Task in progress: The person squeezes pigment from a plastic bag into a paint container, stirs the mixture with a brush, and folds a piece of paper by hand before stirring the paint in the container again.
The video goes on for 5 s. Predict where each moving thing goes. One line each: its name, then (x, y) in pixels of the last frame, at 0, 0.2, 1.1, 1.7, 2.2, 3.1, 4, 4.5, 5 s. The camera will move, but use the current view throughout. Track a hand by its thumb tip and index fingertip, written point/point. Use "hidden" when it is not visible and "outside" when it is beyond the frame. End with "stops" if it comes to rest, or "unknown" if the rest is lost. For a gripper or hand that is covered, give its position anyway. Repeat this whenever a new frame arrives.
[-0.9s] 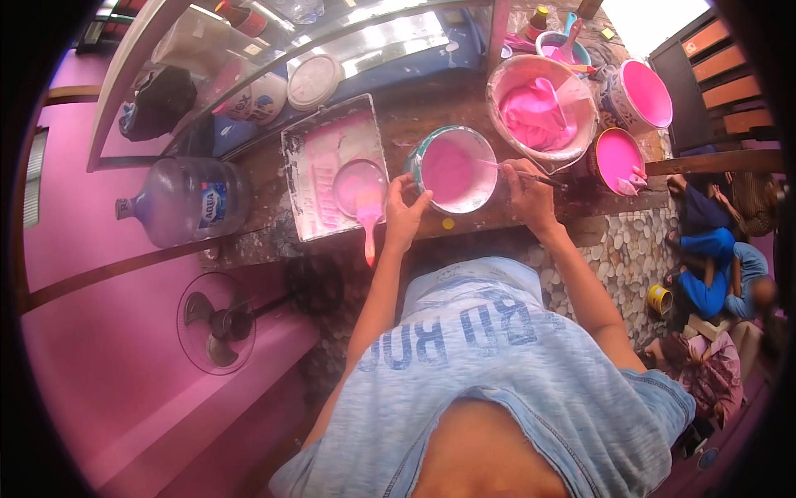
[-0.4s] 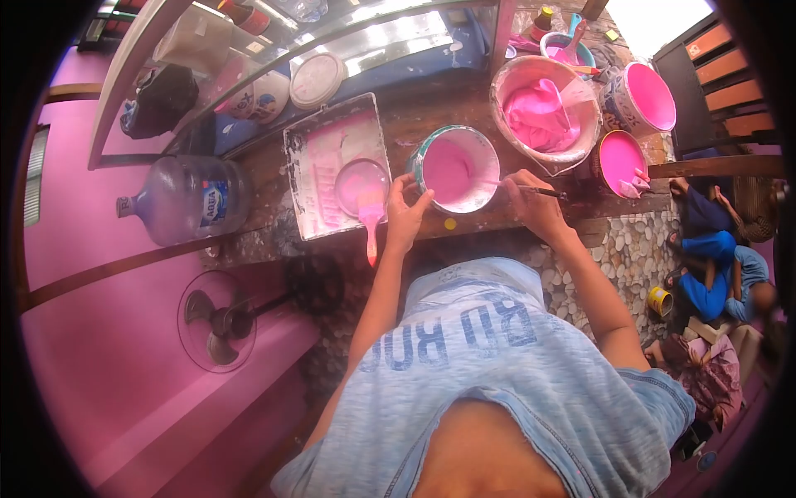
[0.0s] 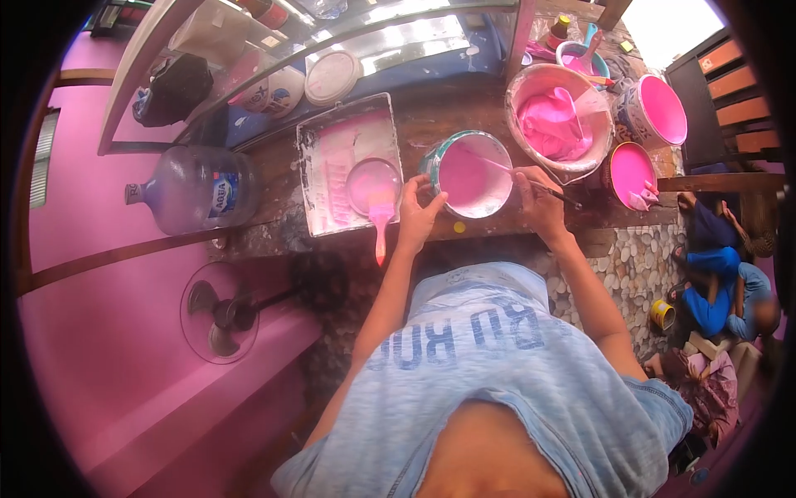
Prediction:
small white and teal paint bucket: (469, 174) (468, 173) (455, 175) (473, 187) (466, 180) (467, 173) (453, 178) (457, 174) (472, 175)
thin black-handled paintbrush: (527, 181) (530, 197) (518, 183) (510, 184) (501, 187) (504, 195) (523, 191) (524, 203) (510, 184)
left hand: (445, 195)/(432, 179) (444, 193)/(430, 176) (427, 199)/(415, 187) (444, 213)/(436, 204) (442, 210)/(432, 201) (444, 204)/(431, 194) (432, 211)/(420, 202) (437, 202)/(424, 196) (450, 201)/(437, 187)
right hand: (517, 178)/(514, 176) (519, 191)/(515, 193) (509, 180)/(509, 180) (495, 182)/(496, 180) (489, 186)/(490, 183) (492, 194)/(490, 190) (512, 191)/(511, 187) (526, 208)/(520, 200) (516, 197)/(509, 189)

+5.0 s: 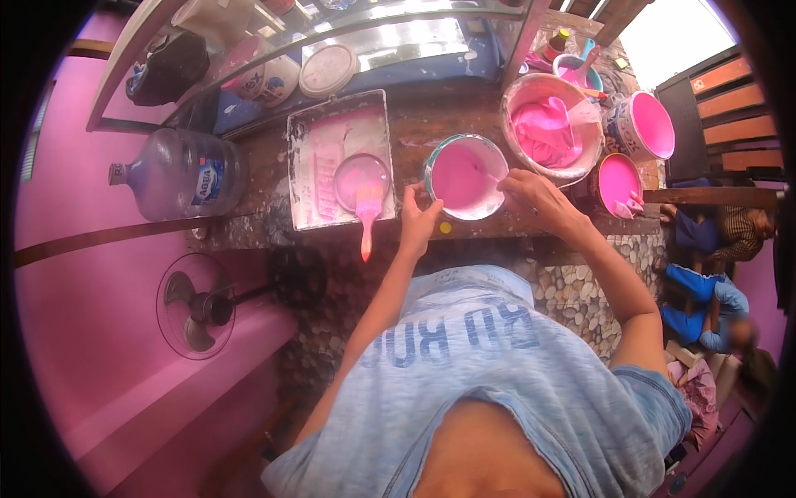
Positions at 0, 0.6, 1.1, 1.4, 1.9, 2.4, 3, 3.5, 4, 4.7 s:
small white and teal paint bucket: (465, 176) (465, 174) (458, 174) (455, 174) (448, 183) (445, 170) (439, 165) (439, 163) (446, 168) (444, 172)
thin black-handled paintbrush: (505, 184) (517, 177) (510, 191) (509, 185) (507, 188) (504, 196) (509, 198) (513, 201) (509, 202) (503, 206)
left hand: (441, 199)/(429, 184) (440, 200)/(427, 187) (437, 203)/(424, 191) (432, 202)/(421, 193) (428, 212)/(416, 205) (429, 206)/(417, 195) (424, 201)/(409, 188) stops
right hand: (510, 198)/(504, 189) (512, 180)/(508, 176) (505, 185)/(503, 187) (504, 184)/(503, 184) (502, 187)/(500, 185) (500, 198)/(493, 191) (505, 200)/(497, 188) (509, 202)/(500, 194) (505, 203)/(497, 197) (497, 208)/(489, 200)

